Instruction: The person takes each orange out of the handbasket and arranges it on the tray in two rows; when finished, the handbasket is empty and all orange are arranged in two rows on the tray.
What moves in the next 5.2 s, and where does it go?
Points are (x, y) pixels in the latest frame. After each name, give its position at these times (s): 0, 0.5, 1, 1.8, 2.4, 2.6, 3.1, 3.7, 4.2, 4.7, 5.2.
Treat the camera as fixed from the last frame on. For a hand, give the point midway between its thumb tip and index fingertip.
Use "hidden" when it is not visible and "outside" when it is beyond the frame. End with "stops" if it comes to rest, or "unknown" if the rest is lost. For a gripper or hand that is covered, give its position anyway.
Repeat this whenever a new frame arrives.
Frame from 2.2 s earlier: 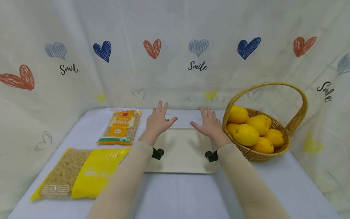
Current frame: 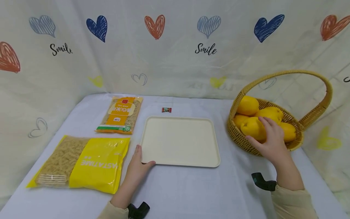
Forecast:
yellow-orange fruit: (253, 128) (251, 128) (240, 122) (166, 119) (155, 119) (154, 119) (151, 117) (153, 115) stops
right hand: (259, 126) (257, 128) (245, 120) (171, 117) (160, 116) (160, 115) (157, 115) (169, 117) (228, 122) (254, 128) (252, 129)

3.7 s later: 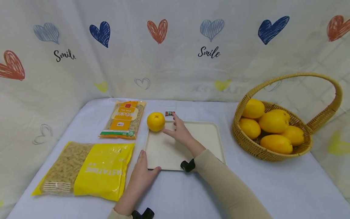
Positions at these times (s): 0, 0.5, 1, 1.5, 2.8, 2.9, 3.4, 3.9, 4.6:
yellow-orange fruit: (253, 109) (253, 109) (253, 109) (253, 109) (251, 108) (250, 109) (246, 108) (250, 108) (250, 114)
left hand: (156, 160) (159, 159) (159, 154) (154, 152) unknown
right hand: (173, 121) (233, 126) (261, 132) (258, 134) (260, 107) (257, 106) (250, 108) (256, 106) (256, 113)

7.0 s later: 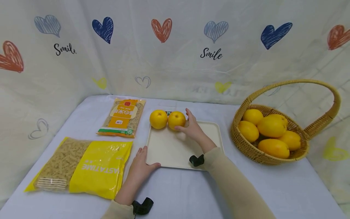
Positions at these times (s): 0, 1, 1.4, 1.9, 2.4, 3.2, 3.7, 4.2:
yellow-orange fruit: (272, 127) (272, 127) (272, 127) (273, 125) (273, 125) (282, 121) (258, 116) (214, 116)
right hand: (186, 117) (288, 119) (287, 121) (283, 123) (283, 125) (293, 122) (266, 117) (221, 115)

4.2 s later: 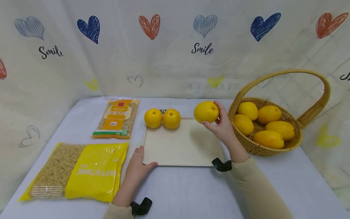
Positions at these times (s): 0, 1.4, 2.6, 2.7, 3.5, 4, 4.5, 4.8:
yellow-orange fruit: (206, 113) (189, 118) stops
right hand: (214, 111) (196, 117) (198, 118) (197, 117) (197, 115) (214, 114) (279, 121) (276, 132)

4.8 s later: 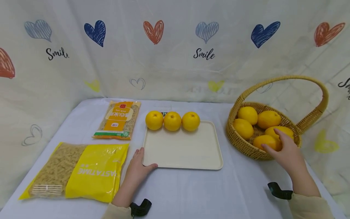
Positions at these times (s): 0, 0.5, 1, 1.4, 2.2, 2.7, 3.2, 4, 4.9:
yellow-orange fruit: (265, 142) (265, 142) (266, 142) (265, 142) (263, 128) (230, 125) (219, 122) (210, 123) (209, 124)
right hand: (275, 136) (272, 138) (272, 139) (271, 140) (271, 125) (238, 124) (226, 118) (216, 120) (216, 121)

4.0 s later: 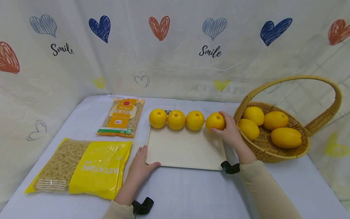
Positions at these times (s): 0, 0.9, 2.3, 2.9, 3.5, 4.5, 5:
yellow-orange fruit: (248, 129) (248, 129) (248, 129) (247, 128) (248, 129) (260, 122) (195, 125)
right hand: (221, 120) (220, 120) (262, 121) (255, 123) (253, 126) (269, 125) (201, 124)

